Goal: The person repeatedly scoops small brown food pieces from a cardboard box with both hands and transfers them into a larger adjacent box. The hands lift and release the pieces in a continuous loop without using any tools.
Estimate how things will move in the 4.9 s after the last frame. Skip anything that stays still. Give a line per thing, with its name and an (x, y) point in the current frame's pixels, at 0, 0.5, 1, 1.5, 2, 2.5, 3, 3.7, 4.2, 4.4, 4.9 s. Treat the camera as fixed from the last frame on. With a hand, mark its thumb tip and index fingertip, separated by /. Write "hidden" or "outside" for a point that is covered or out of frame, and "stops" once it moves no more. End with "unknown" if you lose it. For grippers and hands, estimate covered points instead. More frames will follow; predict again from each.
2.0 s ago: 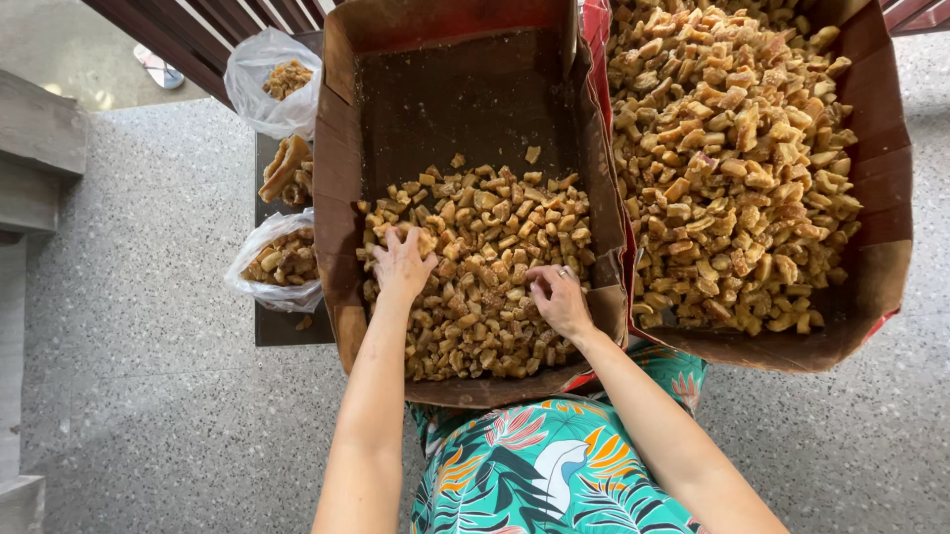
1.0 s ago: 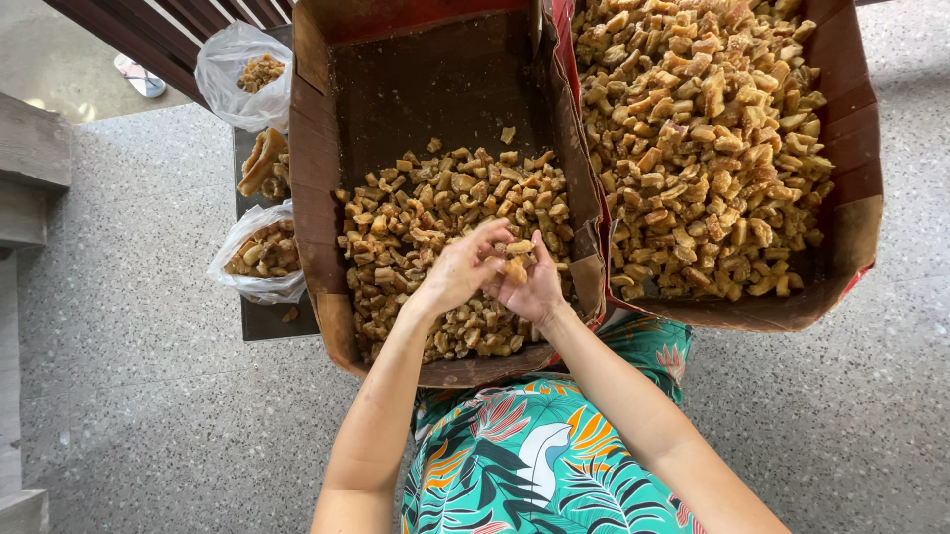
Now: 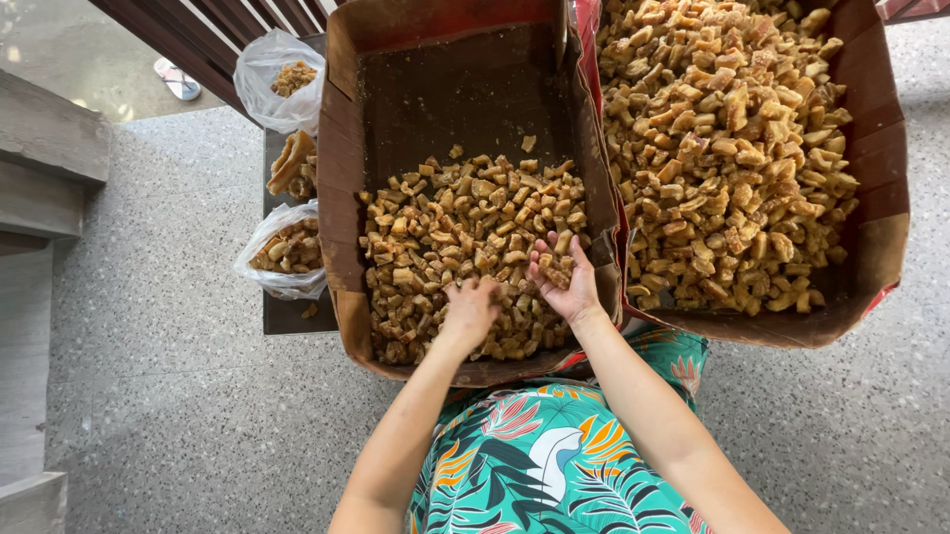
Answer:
handful of brown food pieces: (557, 266) (530, 269) (530, 268) (547, 267) (538, 272) (547, 271) (536, 274) (569, 252) (777, 47) hidden hidden
left hand: (496, 313)/(496, 288) (522, 265)/(532, 236) (498, 261)/(505, 237) (477, 315)/(481, 302) (517, 258)/(528, 227) (520, 280)/(548, 235) (497, 252)/(505, 221) (480, 256)/(482, 228) (407, 258)/(404, 237) (394, 252)/(364, 220) (412, 261)/(391, 244)
right hand: (577, 235)/(554, 233) (570, 231)/(522, 227) (561, 235)/(526, 232) (574, 233)/(544, 227) (570, 237)/(531, 231) (558, 243)/(524, 239) (559, 242)/(522, 236) (594, 218)/(564, 215) (812, 48)/(791, 73) (629, 151)/(624, 146) (541, 256)/(532, 252)

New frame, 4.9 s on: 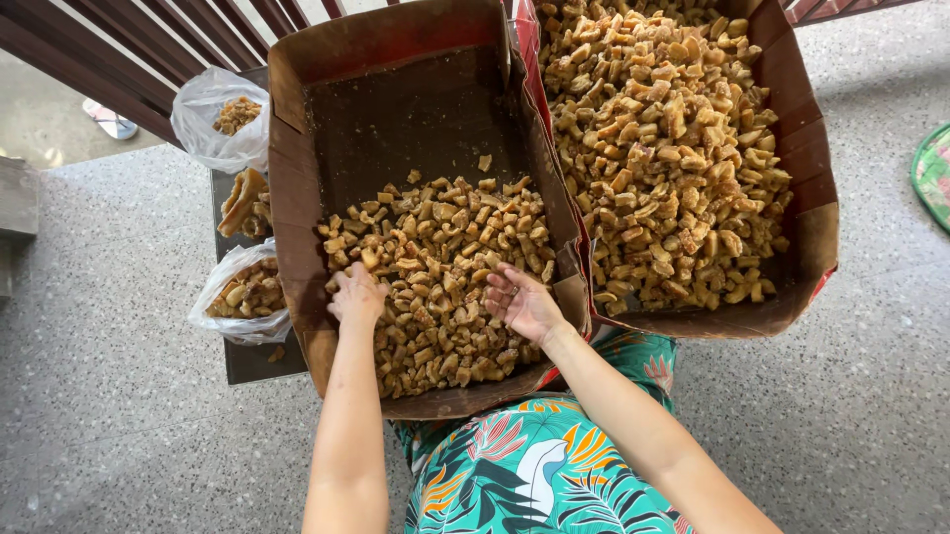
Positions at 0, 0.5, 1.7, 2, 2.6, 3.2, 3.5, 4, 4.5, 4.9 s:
handful of brown food pieces: hidden (489, 283) (495, 281) (512, 295) (516, 283) (522, 284) (521, 288) (517, 284) (756, 162) hidden
left hand: (383, 286)/(360, 271) (466, 302)/(473, 264) (465, 299)/(479, 266) (500, 285)/(522, 262) (460, 333)/(460, 294) (449, 300)/(443, 283) (508, 279)/(507, 258) (459, 288)/(458, 267) (528, 353)/(515, 284) (496, 329)/(479, 296)
right hand: (510, 270)/(501, 267) (513, 252)/(484, 257) (537, 253)/(499, 255) (539, 253)/(497, 252) (543, 247)/(507, 257) (535, 256)/(508, 253) (535, 258)/(496, 259) (530, 250)/(514, 248) (740, 135)/(768, 121) (584, 205)/(585, 193)

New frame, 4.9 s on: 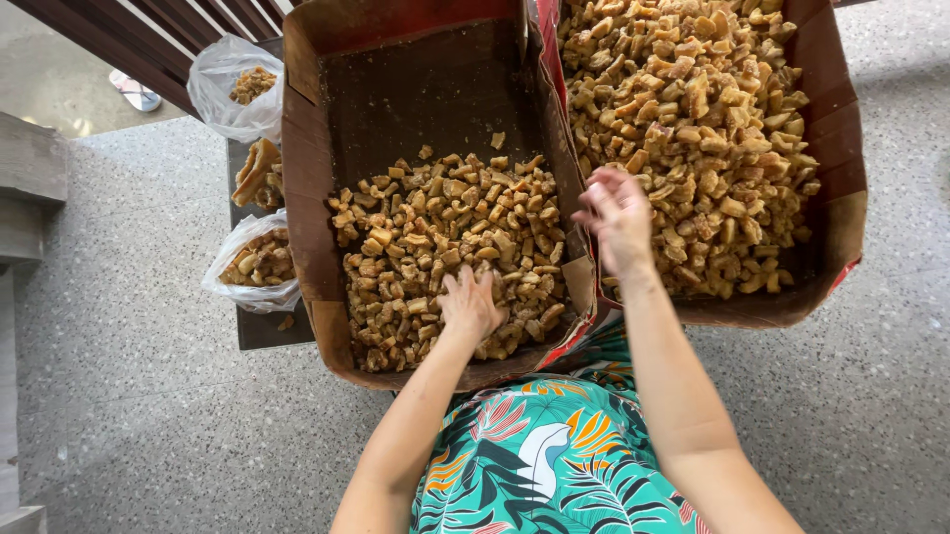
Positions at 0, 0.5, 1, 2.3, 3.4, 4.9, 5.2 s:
handful of brown food pieces: hidden (470, 260) (507, 262) (519, 269) (518, 272) (533, 272) (531, 271)
left hand: (501, 311)/(485, 277) (474, 262)/(464, 252) (474, 254)/(482, 240) (422, 301)/(402, 259) (496, 275)/(522, 249) (513, 281)/(536, 260) (517, 270)/(538, 242)
right hand: (596, 187)/(597, 174) (527, 236)/(509, 234) (535, 240)/(506, 230) (536, 241)/(513, 242) (546, 241)/(508, 242) stops

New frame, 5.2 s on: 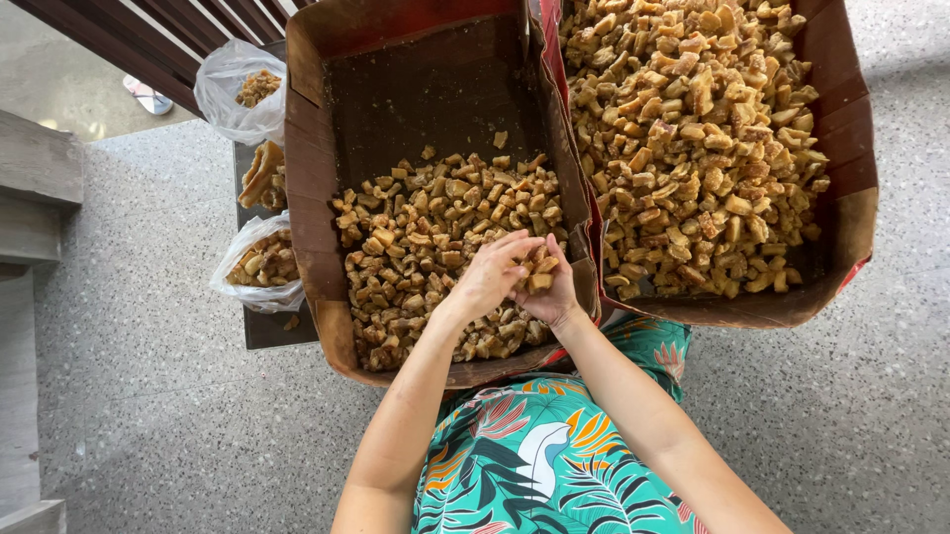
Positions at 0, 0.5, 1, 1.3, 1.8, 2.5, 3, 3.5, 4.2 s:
handful of brown food pieces: (537, 268) (578, 229) hidden hidden hidden hidden hidden hidden hidden
handful of brown food pieces: hidden hidden hidden hidden hidden hidden (499, 252) (504, 268) (506, 271)
left hand: (523, 267)/(544, 239) (417, 275)/(413, 253) (463, 292)/(440, 258) (472, 269)/(452, 253) (568, 217)/(556, 141) (475, 290)/(464, 248) (479, 279)/(497, 235) (488, 261)/(498, 229) (473, 273)/(471, 264)
right hand: (555, 235)/(516, 239) (609, 194)/(569, 208) (826, 117)/(832, 111) (611, 204)/(611, 196) (543, 286)/(545, 273) (551, 267)/(547, 255) (532, 230)/(497, 228) (530, 238)/(490, 243) (507, 254)/(500, 238)

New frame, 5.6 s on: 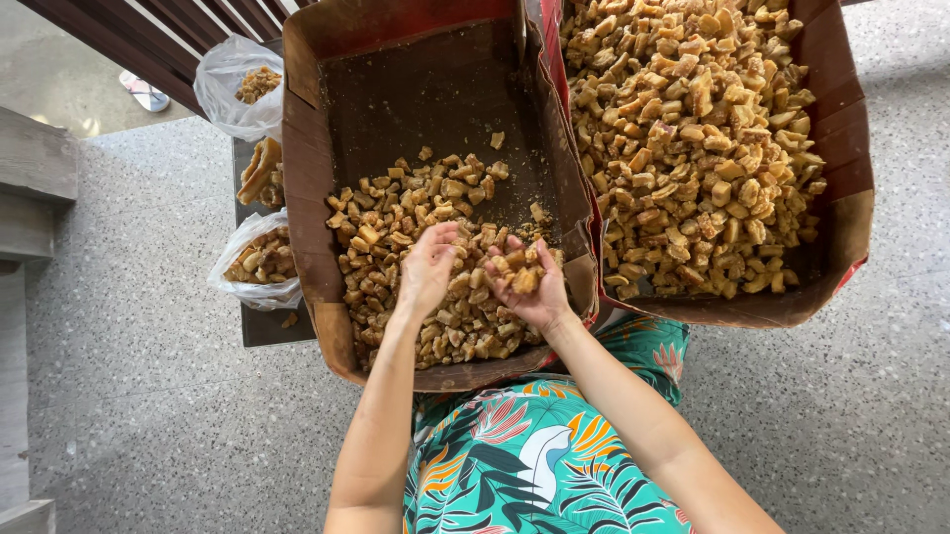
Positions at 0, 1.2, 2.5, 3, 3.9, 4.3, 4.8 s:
handful of brown food pieces: (518, 270) (528, 270) (520, 271) (532, 268) (537, 263) (719, 103) hidden
left hand: (450, 249)/(454, 225) (516, 281)/(533, 247) (502, 266)/(503, 247) (529, 259)/(527, 244) (463, 288)/(440, 254) (467, 299)/(445, 261) (460, 276)/(444, 258)
right hand: (541, 241)/(513, 241) (547, 238)/(512, 232) (549, 239)/(514, 232) (548, 240)/(514, 232) (558, 229)/(533, 230) (761, 77)/(722, 82) (565, 192)/(557, 184)

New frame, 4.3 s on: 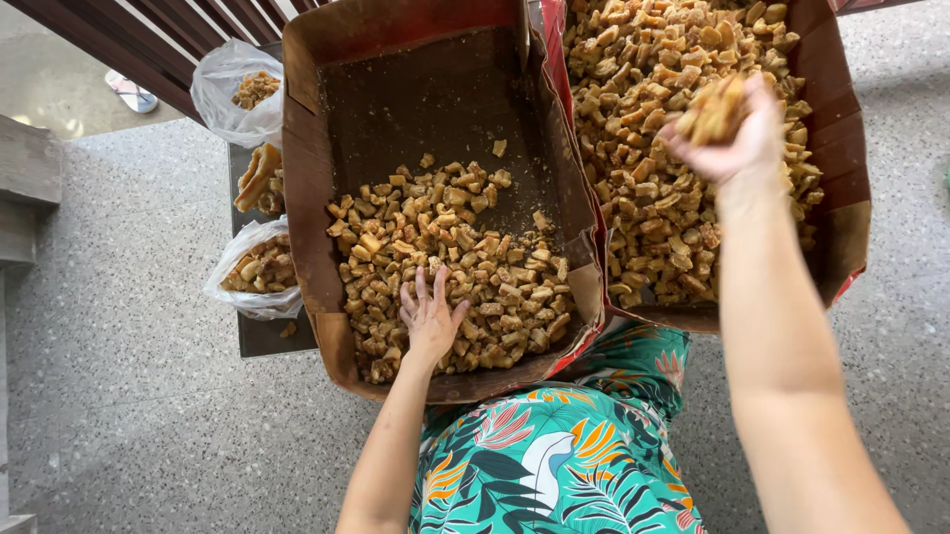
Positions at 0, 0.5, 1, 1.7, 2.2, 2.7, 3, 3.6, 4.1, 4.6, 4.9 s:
handful of brown food pieces: hidden hidden hidden (486, 298) (508, 284) (510, 289) (512, 292) (507, 302) (504, 297) (517, 291) (521, 282)
left hand: (466, 306)/(443, 268) (459, 283)/(441, 265) (478, 228)/(444, 184) (494, 318)/(486, 280) (478, 301)/(502, 248) (479, 272)/(476, 229) (488, 263)/(489, 244) (498, 280)/(493, 262) (486, 270)/(488, 271) (498, 275)/(499, 263) (468, 274)/(467, 259)
right hand: (755, 85)/(717, 91) (563, 199)/(556, 192) (535, 267)/(523, 262) (534, 254)/(514, 249) (534, 249)/(497, 251) (534, 250)/(496, 251) (533, 253)/(492, 255) (509, 273)/(491, 267) (507, 275)/(489, 271) (535, 256)/(498, 253) (538, 251)/(510, 246)

